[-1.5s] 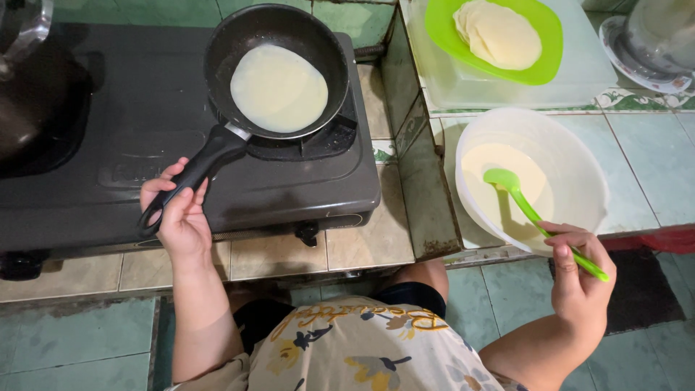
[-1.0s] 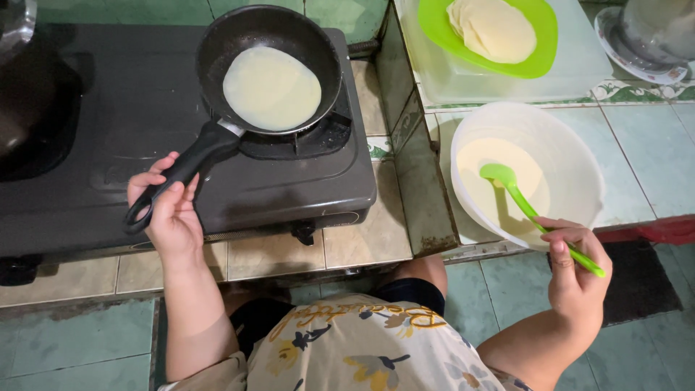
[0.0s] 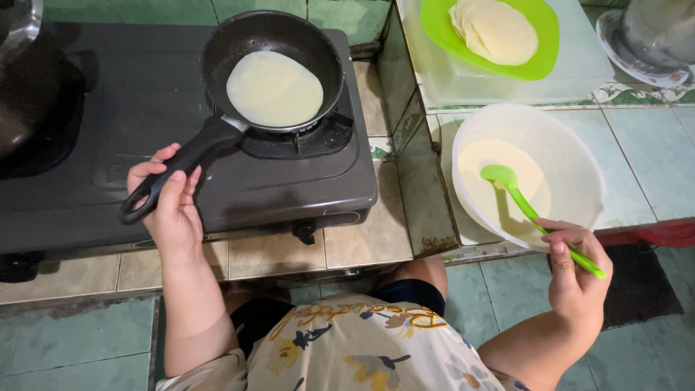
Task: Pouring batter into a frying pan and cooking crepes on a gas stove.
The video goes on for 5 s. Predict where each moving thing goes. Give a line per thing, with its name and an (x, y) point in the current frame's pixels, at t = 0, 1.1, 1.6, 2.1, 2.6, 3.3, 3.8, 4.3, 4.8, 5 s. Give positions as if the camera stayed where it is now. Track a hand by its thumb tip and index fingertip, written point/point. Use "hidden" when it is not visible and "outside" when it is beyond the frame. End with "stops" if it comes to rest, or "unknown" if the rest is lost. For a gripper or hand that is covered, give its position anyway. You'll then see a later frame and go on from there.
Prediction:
black frying pan: (270, 80) (270, 79) (270, 78) (270, 80) (274, 81) (271, 79) (272, 78) (270, 78) (284, 81) (286, 81)
thin pale cooked crepe: (275, 90) (273, 90) (274, 89) (274, 89) (277, 88) (275, 85) (276, 85) (273, 84) (286, 89) (290, 89)
left hand: (181, 174)/(159, 166) (181, 177)/(160, 172) (182, 178)/(162, 172) (180, 170)/(159, 163) (186, 168)/(156, 146) (150, 137)/(195, 153) (189, 140)/(214, 154) (207, 146)/(206, 155) (267, 154)/(263, 164) (277, 161)/(268, 172)

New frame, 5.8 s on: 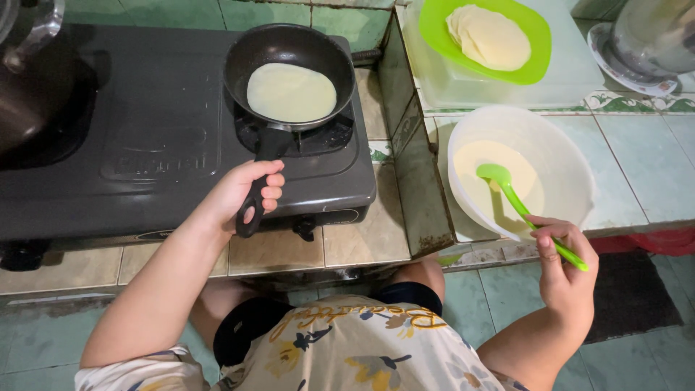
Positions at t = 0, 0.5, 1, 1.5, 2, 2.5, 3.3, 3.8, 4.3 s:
green plastic ladle: (519, 206) (534, 204) (553, 229) (568, 213) (543, 230) (553, 199) (567, 239) (535, 211) (571, 230)
left hand: (276, 163)/(275, 169) (277, 165)/(271, 173) (262, 172)/(272, 173) (256, 172)/(268, 172) (256, 174)/(266, 175) stops
right hand: (541, 234)/(538, 234) (552, 224)/(549, 231) (575, 256)/(571, 257) (581, 232)/(579, 235) (564, 256)/(557, 258) (558, 219)/(557, 222) (588, 266)/(582, 266) (553, 241)/(551, 239) (590, 254)/(584, 250)

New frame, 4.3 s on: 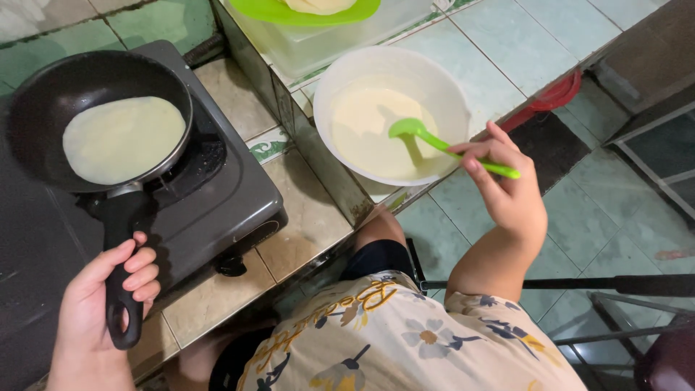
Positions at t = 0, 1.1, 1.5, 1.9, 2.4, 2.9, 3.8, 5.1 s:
black frying pan: (104, 130) (106, 132) (103, 132) (89, 139) (81, 156) (83, 152) (84, 150) outside
green plastic ladle: (444, 147) (413, 132) (417, 164) (412, 138) (415, 163) (406, 166) (414, 155) (417, 155)
thin pale cooked crepe: (124, 140) (125, 142) (113, 143) (85, 155) (58, 178) (62, 174) (64, 172) outside
left hand: (125, 249)/(138, 241) (126, 246)/(139, 239) (124, 244)/(138, 237) (121, 245)/(133, 243) (124, 251)/(132, 251) (123, 251)/(135, 248) (126, 248)/(134, 246) (216, 20)/(210, 33)
right hand: (467, 162)/(462, 160) (432, 149)/(432, 150) (449, 184)/(445, 184) (438, 151)/(437, 155) (451, 170)/(451, 179) (440, 177)/(438, 183) (438, 161)/(440, 171) (436, 180)/(437, 177)

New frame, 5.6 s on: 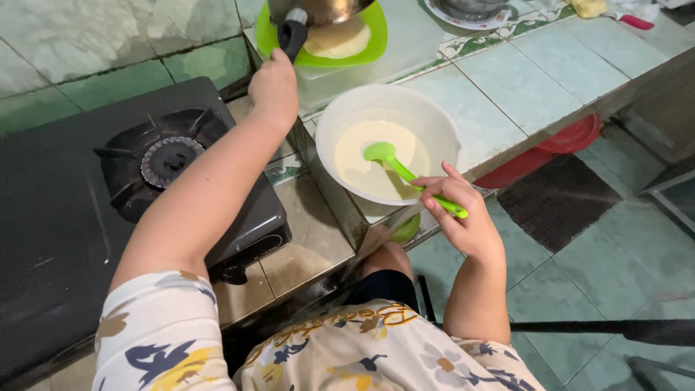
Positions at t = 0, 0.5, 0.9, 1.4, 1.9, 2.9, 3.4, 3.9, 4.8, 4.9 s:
black frying pan: (320, 9) (290, 7) (260, 13) (266, 65) (257, 82) (243, 100) (200, 127) (209, 165) (234, 172) (234, 173)
green plastic ladle: (409, 177) (406, 173) (401, 141) (420, 149) (394, 134) (426, 124) (439, 118) (437, 113) (429, 106) (429, 102)
left hand: (278, 73)/(276, 64) (264, 68)/(259, 51) (255, 76)/(243, 67) (205, 226)/(217, 219) (205, 248)/(212, 238) (195, 271)/(204, 261) (166, 313)/(175, 296) (178, 321)/(193, 307) (204, 298)/(217, 298) (204, 300)/(215, 297)
right hand: (426, 201)/(427, 200) (425, 196)/(425, 194) (415, 154)/(412, 144) (438, 162)/(429, 150) (403, 140)/(399, 137) (464, 99)/(456, 108) (489, 91)/(479, 99) (492, 85)/(479, 96) (486, 74)/(472, 84) (483, 72)/(471, 82)

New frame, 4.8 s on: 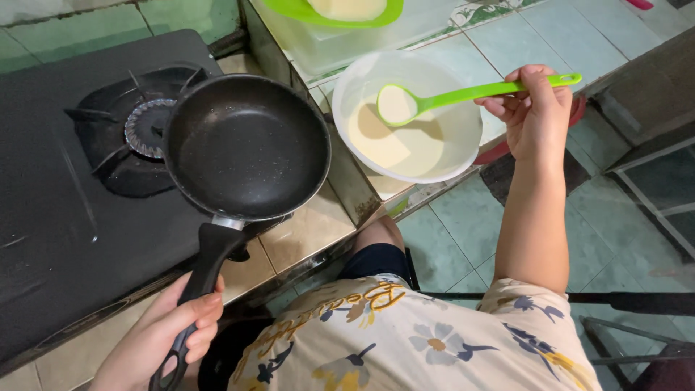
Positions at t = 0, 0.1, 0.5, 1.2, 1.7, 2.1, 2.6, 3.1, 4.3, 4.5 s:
black frying pan: (247, 151) (246, 152) (248, 150) (230, 156) (237, 161) (239, 140) (225, 125) (216, 129) (222, 126) (221, 125)
green plastic ladle: (467, 95) (467, 90) (452, 53) (313, 116) (292, 124) (291, 111) (288, 113) (286, 119) (297, 119) (300, 119)
left hand: (214, 291)/(225, 290) (214, 294)/(224, 289) (215, 296)/(222, 291) (199, 291)/(206, 291) (201, 281)/(213, 282) (204, 282)/(220, 275) (219, 285)/(223, 278) (216, 289)/(219, 283) (194, 290)/(205, 282) (195, 291)/(204, 283)
right hand: (536, 66)/(519, 76) (534, 64)/(518, 73) (521, 22)/(501, 31) (326, 81)/(326, 93) (309, 129)/(309, 122) (319, 129)/(314, 118) (324, 140)/(316, 129) (327, 148)/(319, 138) (336, 142)/(335, 133) (339, 143)/(337, 133)

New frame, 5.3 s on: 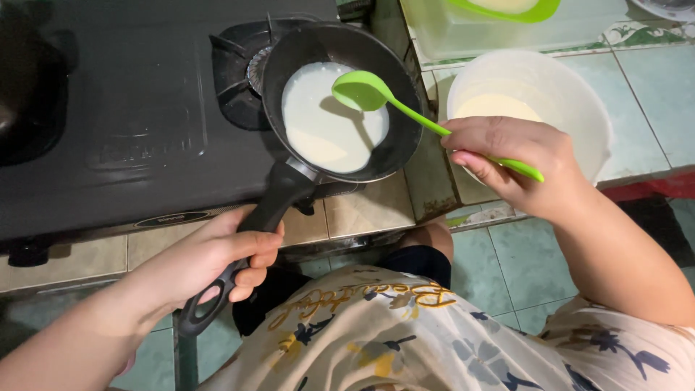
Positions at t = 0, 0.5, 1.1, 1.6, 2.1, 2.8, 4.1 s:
black frying pan: (340, 109) (333, 107) (336, 113) (350, 105) (302, 60) (259, 66) (257, 63)
green plastic ladle: (427, 123) (428, 118) (446, 109) (469, 80) (570, 25) (574, 125) (533, 175)
left hand: (277, 239)/(270, 243) (277, 243)/(276, 245) (280, 227)/(278, 232) (287, 217)/(280, 226) (252, 186)/(260, 184) (234, 160)/(237, 161) (229, 154)/(247, 160)
right hand: (454, 154)/(455, 143) (457, 148)/(456, 137) (477, 112)/(471, 102) (532, 55)/(519, 61) outside/(676, 40) (629, 98)/(613, 108) (581, 193)/(557, 195)

